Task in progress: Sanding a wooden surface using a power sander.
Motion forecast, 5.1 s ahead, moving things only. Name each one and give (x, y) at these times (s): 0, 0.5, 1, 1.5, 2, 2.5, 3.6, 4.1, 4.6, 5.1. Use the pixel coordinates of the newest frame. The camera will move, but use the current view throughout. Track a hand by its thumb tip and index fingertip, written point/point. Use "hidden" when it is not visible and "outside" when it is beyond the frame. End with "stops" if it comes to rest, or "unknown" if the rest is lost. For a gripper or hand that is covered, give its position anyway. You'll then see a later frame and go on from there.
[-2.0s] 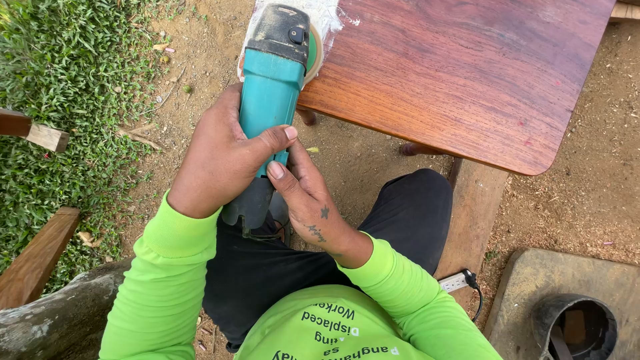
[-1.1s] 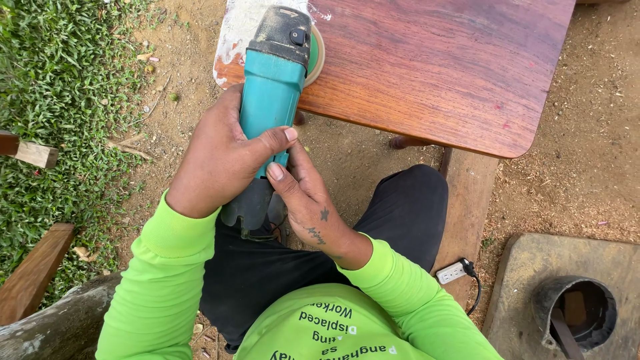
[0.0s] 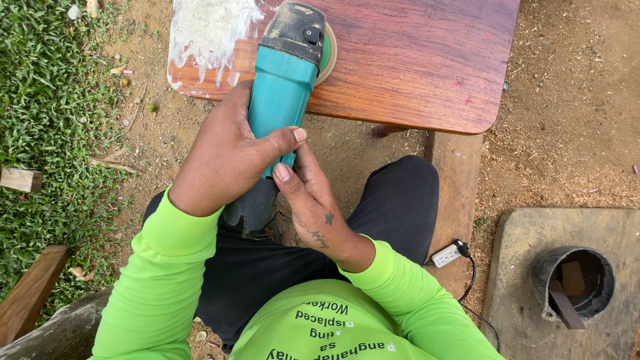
teal power sander: (278, 103) (296, 103) (319, 103) (341, 104) (371, 102) (398, 104) (144, 128) (147, 131) (153, 131) (159, 132)
left hand: (296, 134)/(274, 105) (316, 134)/(295, 98) (335, 137)/(320, 97) (357, 138)/(341, 94) (387, 139)/(371, 93) (412, 142)/(396, 100) (179, 155)/(149, 121) (179, 158)/(162, 132) (183, 159)/(159, 129) (189, 158)/(167, 131)
right hand: (284, 167)/(278, 127) (299, 168)/(293, 130) (315, 167)/(314, 127) (333, 169)/(334, 127) (359, 166)/(358, 124) (377, 167)/(377, 126) (171, 193)/(158, 147) (164, 195)/(159, 152) (168, 196)/(163, 155) (174, 196)/(169, 152)

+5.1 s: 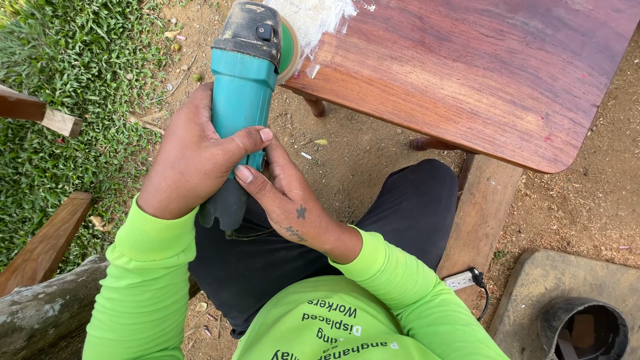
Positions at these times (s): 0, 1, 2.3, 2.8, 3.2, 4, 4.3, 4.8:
teal power sander: (240, 103) (282, 106) (364, 112) (408, 117) (439, 123) (334, 102) (254, 90) (216, 88)
left hand: (264, 134)/(245, 103) (302, 139)/(283, 96) (379, 148)/(365, 105) (422, 156)/(410, 108) (449, 165)/(438, 114) (358, 141)/(338, 87) (281, 126)/(262, 88) (242, 116)/(218, 88)
right hand: (242, 169)/(241, 124) (278, 172)/(279, 126) (346, 176)/(347, 134) (380, 181)/(385, 137) (406, 185)/(414, 142) (329, 176)/(336, 119) (255, 169)/(259, 113) (223, 154)/(222, 110)

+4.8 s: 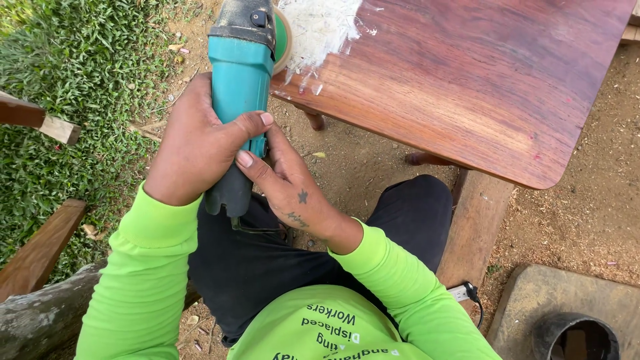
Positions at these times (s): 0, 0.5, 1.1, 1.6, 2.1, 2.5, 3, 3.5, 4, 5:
teal power sander: (239, 90) (237, 91) (248, 92) (261, 98) (262, 96) (231, 87) (233, 85) (249, 83) (280, 80) (230, 80)
left hand: (264, 118)/(240, 91) (261, 118)/(238, 91) (272, 121)/(252, 95) (283, 129)/(260, 97) (283, 130)/(261, 101) (255, 115)/(235, 90) (256, 113)/(230, 90) (271, 113)/(253, 87) (303, 113)/(281, 80) (255, 107)/(233, 84)
right hand: (243, 154)/(241, 113) (239, 152)/(241, 113) (249, 154)/(251, 113) (262, 162)/(264, 121) (259, 162)/(260, 119) (234, 150)/(233, 110) (235, 146)/(236, 106) (251, 146)/(254, 106) (278, 144)/(285, 106) (234, 142)/(234, 101)

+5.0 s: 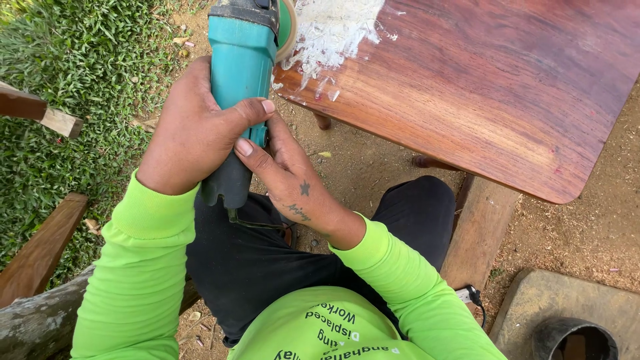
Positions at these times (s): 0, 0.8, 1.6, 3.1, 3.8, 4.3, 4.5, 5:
teal power sander: (240, 77) (244, 81) (278, 87) (262, 63) (293, 58) (338, 55) (353, 56) (403, 64)
left hand: (266, 106)/(243, 81) (268, 110)/(242, 85) (302, 120)/(279, 87) (285, 91)/(258, 70) (319, 90)/(293, 65) (359, 91)/(332, 58) (370, 94)/(342, 61) (417, 101)/(396, 62)
right hand: (244, 141)/(243, 98) (248, 146)/(247, 104) (278, 152)/(288, 110) (264, 126)/(263, 86) (291, 123)/(292, 84) (328, 119)/(329, 78) (343, 122)/(343, 82) (383, 127)/(385, 87)

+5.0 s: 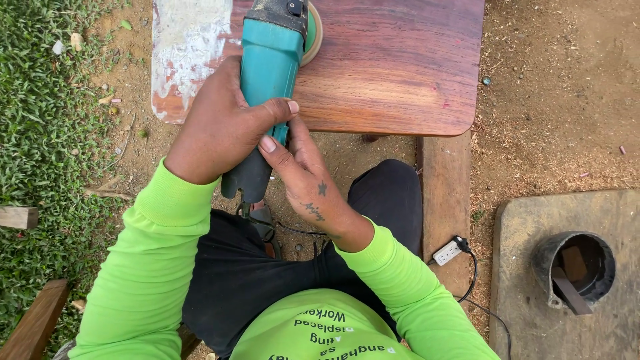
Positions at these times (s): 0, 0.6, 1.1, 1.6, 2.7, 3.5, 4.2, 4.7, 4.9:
teal power sander: (267, 77) (322, 73) (365, 79) (308, 82) (161, 119) (213, 106) (297, 98) (354, 100) (336, 94)
left hand: (289, 106)/(262, 77) (341, 106)/(315, 77) (378, 115)/(362, 78) (326, 119)/(302, 82) (189, 140)/(169, 118) (240, 133)/(216, 107) (314, 130)/(290, 92) (363, 137)/(347, 95) (348, 131)/(327, 87)
right hand: (270, 138)/(270, 100) (317, 134)/(316, 98) (349, 142)/(352, 103) (302, 151)/(305, 107) (177, 177)/(174, 134) (224, 170)/(230, 128) (292, 162)/(293, 123) (335, 164)/(341, 122) (321, 162)/(326, 118)

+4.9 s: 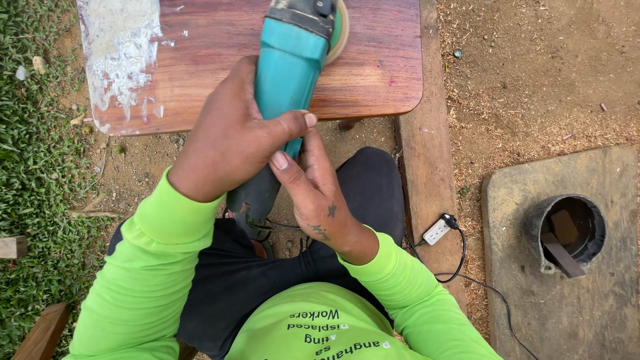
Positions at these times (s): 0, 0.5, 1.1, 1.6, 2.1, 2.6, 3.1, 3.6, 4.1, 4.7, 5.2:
teal power sander: (286, 80) (154, 112) (156, 111) (225, 87) (295, 74) (343, 76) (356, 79) (296, 78) (312, 79) (351, 87) (359, 101)
left hand: (303, 118)/(276, 74) (186, 139)/(163, 112) (185, 135)/(155, 114) (249, 118)/(223, 92) (316, 108)/(288, 75) (357, 114)/(337, 72) (368, 122)/(352, 72) (316, 112)/(296, 79) (330, 113)/(307, 79) (366, 125)/(344, 78) (374, 129)/(357, 74)
right hand: (281, 154)/(285, 107) (172, 177)/(176, 130) (170, 173)/(177, 125) (230, 154)/(230, 109) (289, 139)/(292, 97) (329, 142)/(329, 100) (335, 149)/(340, 103) (290, 142)/(293, 99) (303, 145)/(304, 102) (336, 155)/(338, 110) (342, 160)/(344, 114)

